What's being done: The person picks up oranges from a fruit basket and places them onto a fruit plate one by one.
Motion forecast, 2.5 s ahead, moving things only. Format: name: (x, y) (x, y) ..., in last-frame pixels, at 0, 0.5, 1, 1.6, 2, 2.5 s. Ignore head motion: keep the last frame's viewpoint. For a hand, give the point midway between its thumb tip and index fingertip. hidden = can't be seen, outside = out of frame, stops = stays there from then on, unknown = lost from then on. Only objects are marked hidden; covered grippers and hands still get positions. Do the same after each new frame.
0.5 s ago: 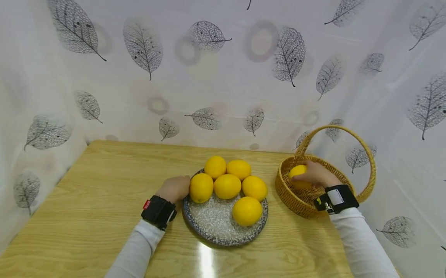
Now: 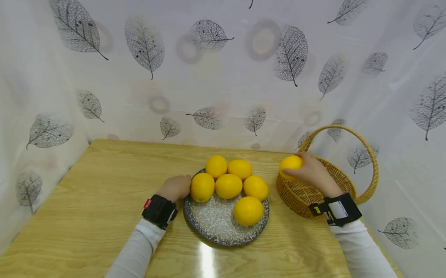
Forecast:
orange: (291, 168) (272, 169) (243, 185) (222, 205) (218, 212) (215, 211)
right hand: (289, 162) (270, 166) (238, 184) (217, 207) (212, 218) (210, 221)

